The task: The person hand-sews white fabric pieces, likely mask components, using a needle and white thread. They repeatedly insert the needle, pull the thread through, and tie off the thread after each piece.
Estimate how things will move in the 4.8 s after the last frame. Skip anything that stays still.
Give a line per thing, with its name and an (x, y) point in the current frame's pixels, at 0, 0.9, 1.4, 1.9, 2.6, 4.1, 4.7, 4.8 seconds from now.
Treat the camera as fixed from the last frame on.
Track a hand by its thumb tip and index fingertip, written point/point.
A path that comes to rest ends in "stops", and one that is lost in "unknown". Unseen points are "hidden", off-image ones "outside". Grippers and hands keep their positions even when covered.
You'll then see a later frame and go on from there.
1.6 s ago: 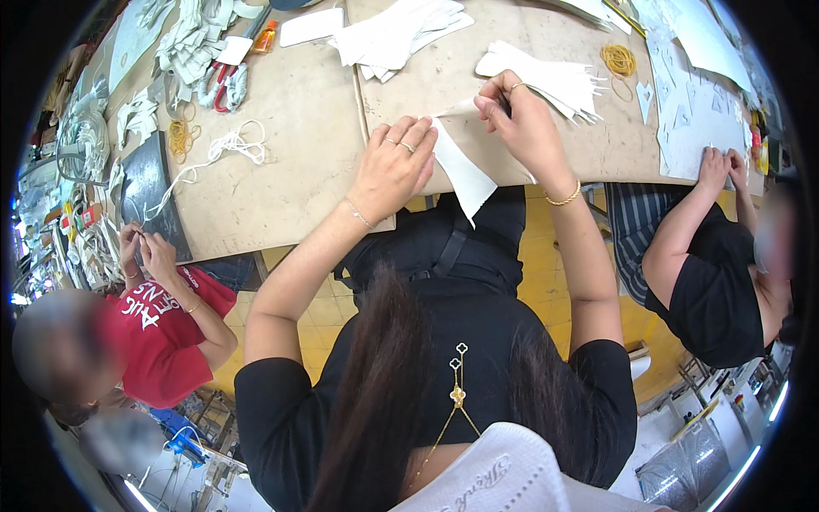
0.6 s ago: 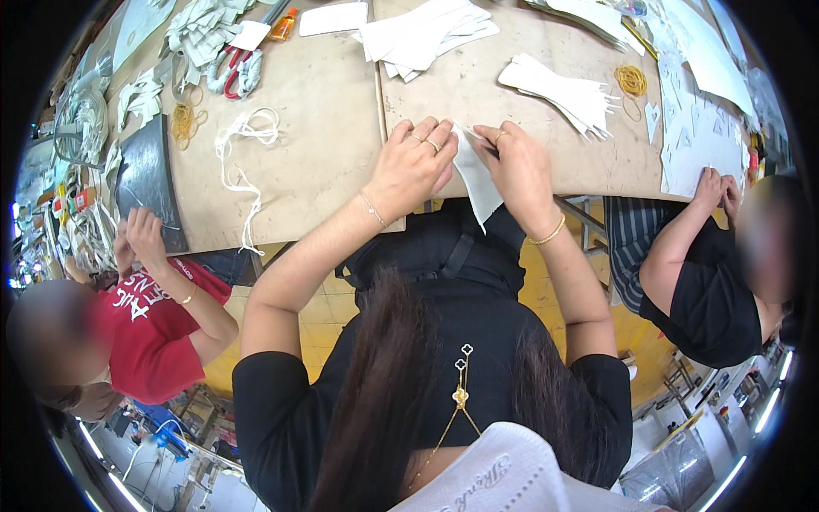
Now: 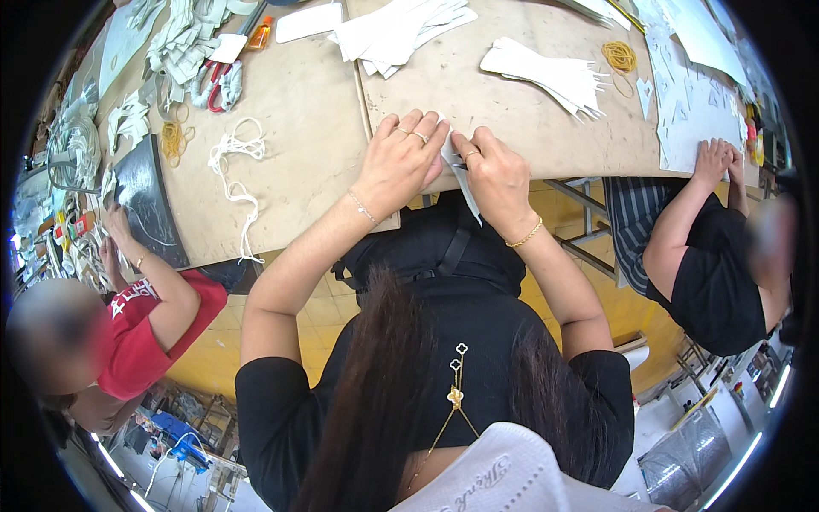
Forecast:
white fabric piece: (456, 164) (433, 133) (431, 133) (431, 130) (442, 159) (541, 69) stops
thread snips with purple handle: (462, 164) (477, 157) (494, 168) (500, 169) (509, 172) hidden (508, 220) (503, 221)
thin white tape strip: hidden hidden hidden hidden (495, 158) (469, 159) (418, 183) (407, 184)
left hand: (434, 157)/(442, 125) (402, 142)/(419, 107) (416, 151)/(434, 122) (435, 148)/(449, 120) (449, 166)/(449, 148) (373, 99)/(400, 95) (293, 149)/(318, 143) (295, 151)/(320, 144)
right hand: (464, 152)/(460, 137) (474, 151)/(458, 138) (497, 160)/(478, 147) (510, 157)/(488, 143) (501, 177)/(513, 156) (552, 171)/(547, 176) (497, 182)/(497, 192) (491, 183)/(494, 195)

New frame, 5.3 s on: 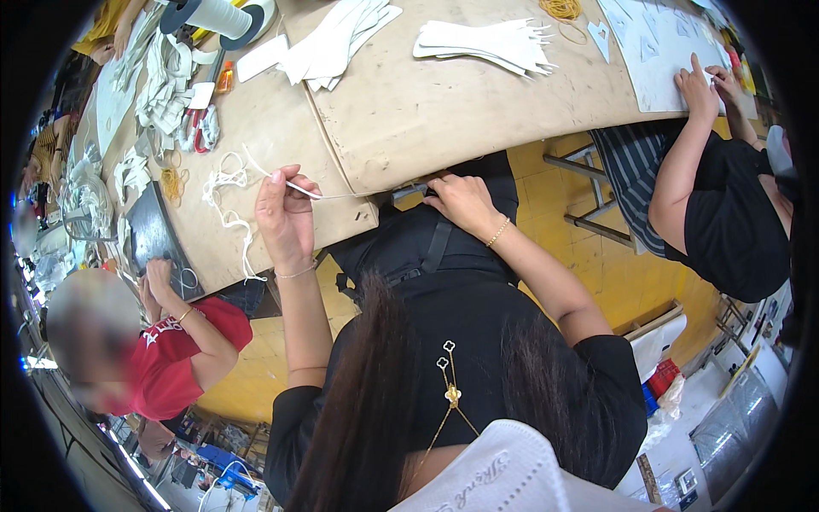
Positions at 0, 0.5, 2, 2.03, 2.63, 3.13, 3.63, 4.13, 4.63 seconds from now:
thread snips with purple handle: (433, 192) hidden (571, 225) (572, 226) (441, 114) (443, 84) (458, 82) (460, 93) (458, 96)
thin white tape strip: (346, 196) (352, 193) (464, 186) (465, 186) (408, 197) (402, 168) (403, 173) stops
left hand: (269, 178)/(290, 168) (229, 186)/(246, 173) (366, 131)/(384, 131) (378, 132)/(396, 129) (402, 154)/(422, 171) (414, 162)/(392, 134) (397, 138)/(399, 136) (395, 138)/(390, 146) (393, 142)/(383, 148)
right hand: (427, 200)/(438, 193) (464, 204)/(470, 203) (577, 213)/(583, 220) (565, 200)/(570, 206) (396, 130)/(386, 129) (390, 96)/(386, 98) (399, 92)/(384, 46) (404, 100)/(404, 45) (403, 102)/(401, 51)

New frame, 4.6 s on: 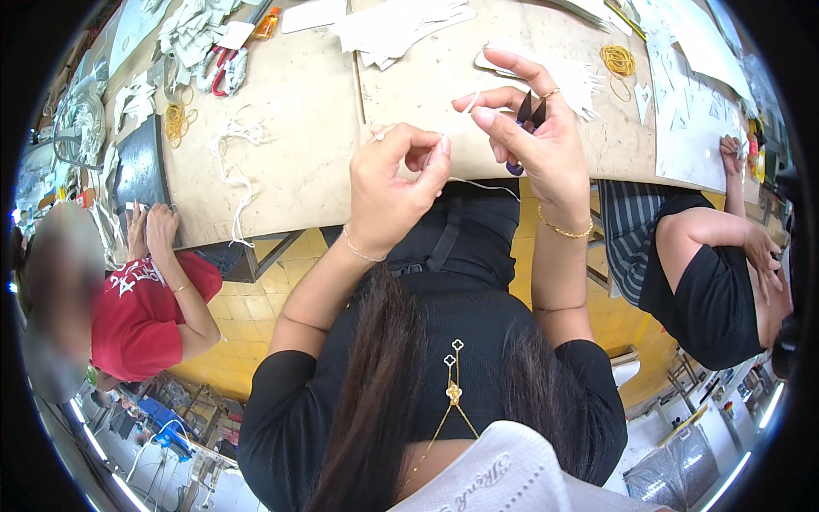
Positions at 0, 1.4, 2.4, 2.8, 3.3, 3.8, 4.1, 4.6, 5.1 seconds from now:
thread snips with purple handle: (527, 124) (523, 119) (502, 137) (502, 162) (486, 157) (520, 134) (516, 116) (535, 101) (475, 147)
thin white tape strip: (457, 179) (460, 183) (459, 178) (449, 186) (451, 184) (451, 207) (456, 196) (447, 179) (442, 174)
left hand: (446, 145)/(436, 149) (438, 133)/(445, 134) (444, 153)/(448, 156) (436, 143)/(438, 144) (442, 146)/(444, 138) (424, 141)/(442, 165) (453, 152)/(453, 133) (456, 128)/(457, 116) (445, 129)/(442, 117)
right hand: (476, 112)/(483, 60) (505, 119)/(500, 82) (490, 134)/(474, 102) (491, 152)/(477, 116) (472, 153)/(458, 116) (474, 131)/(467, 113) (469, 114)/(472, 114) (496, 97)/(494, 80) (460, 152)/(448, 110)

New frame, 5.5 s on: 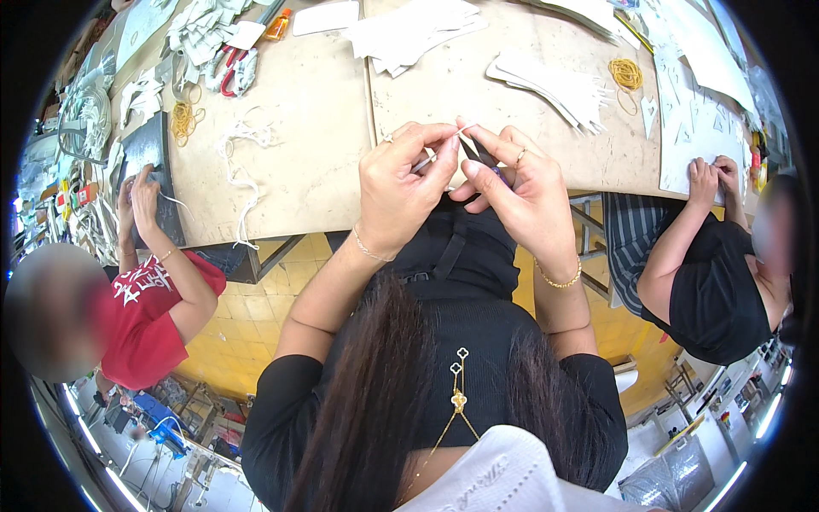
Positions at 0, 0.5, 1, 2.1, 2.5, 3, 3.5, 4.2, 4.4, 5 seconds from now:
white fabric piece: (407, 27) (407, 27) (407, 27) (407, 27) (410, 20) (404, 19) (440, 157) (423, 155) (422, 156) (431, 155)
thread snips with purple handle: (481, 160) (502, 142) (511, 148) (548, 160) (690, 284) (421, 77) (429, 99) (440, 131) (443, 130) (467, 144)
thin white tape strip: (450, 187) (463, 189) (461, 148) (501, 181) (629, 248) (615, 220) (600, 195) (470, 178) (473, 179) hidden
left hand: (450, 145)/(450, 129) (457, 156)/(459, 146) (439, 143)/(444, 136) (393, 52)/(382, 39) (397, 34)/(381, 12) (394, 23)/(387, 20) (425, 143)/(429, 122) (415, 172)/(416, 148) stops
right hand: (467, 164)/(457, 124) (492, 141)/(483, 105) (479, 142)/(472, 139) (509, 146)/(511, 147) (705, 310)/(709, 305) (417, 89)/(415, 81) (667, 191)/(667, 203) (423, 136)/(430, 146) (428, 134)/(434, 146) (447, 143)/(459, 156)

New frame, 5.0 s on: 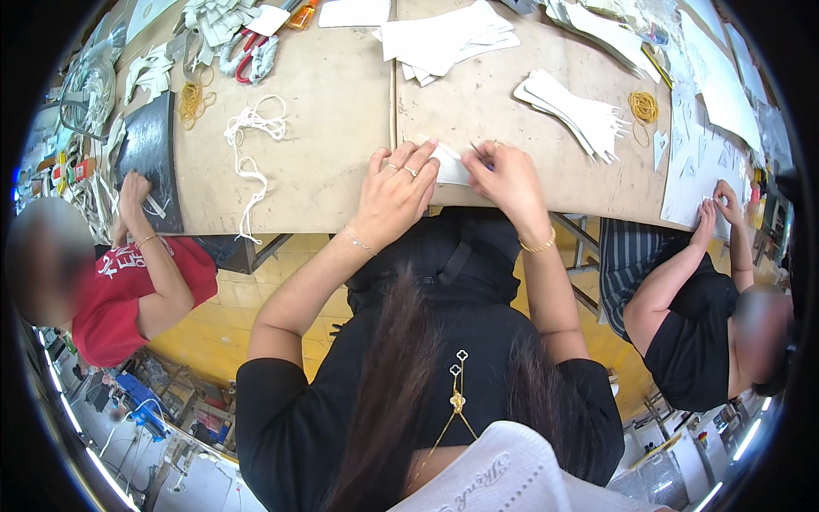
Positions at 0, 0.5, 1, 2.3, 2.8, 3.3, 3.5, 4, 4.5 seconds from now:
white fabric piece: (448, 166) (458, 170) (457, 167) (477, 183) (500, 164) (506, 162) (507, 162) (501, 166) (472, 195)
thread snips with purple handle: (484, 159) (518, 180) (516, 171) (525, 173) (546, 138) (549, 165) (549, 178) (544, 181) (547, 153)
thin white tape strip: hidden hidden hidden hidden (545, 197) (549, 207) (549, 209) (544, 210) (515, 151)
left hand: (428, 180)/(435, 159) (431, 183)/(448, 149) (449, 196)/(475, 166) (477, 203)/(496, 180) (491, 171)/(513, 156) (494, 172)/(511, 157) (495, 172)/(513, 156) (496, 159)/(512, 138) (475, 174)/(491, 156)
right hand: (465, 157)/(474, 170) (497, 178)/(508, 185) (499, 172)/(509, 175) (514, 173)/(526, 169) (532, 138)/(538, 132) (551, 163)/(544, 148) (557, 175)/(544, 156) (553, 176)/(541, 158) (526, 153)/(533, 151)

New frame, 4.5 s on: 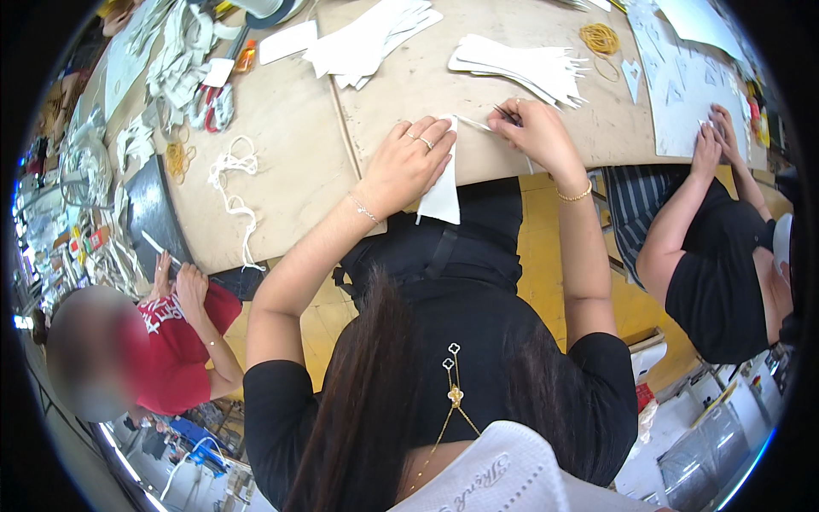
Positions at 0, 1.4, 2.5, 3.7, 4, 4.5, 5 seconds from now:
white fabric piece: (442, 179) (449, 169) (433, 158) (416, 145) (418, 141) (430, 151) (414, 176)
thread snips with purple handle: (509, 116) (464, 172) (449, 161) (474, 180) (479, 182) (529, 174) (489, 189)
thin white tape strip: (476, 124) (444, 134) (432, 133) hidden hidden (482, 171) (472, 172)
left hand: (441, 158)/(451, 135) (423, 157)/(437, 135) (407, 155)/(425, 125) (416, 175)/(427, 144) (415, 168)/(427, 140) (438, 165)/(443, 142) (436, 183)/(435, 170)
right hand: (487, 123)/(496, 119) (465, 170)/(454, 147) (449, 153)/(439, 138) (477, 172)/(461, 158) (486, 177)/(470, 160) (503, 176)/(517, 153) (479, 191)/(488, 169)

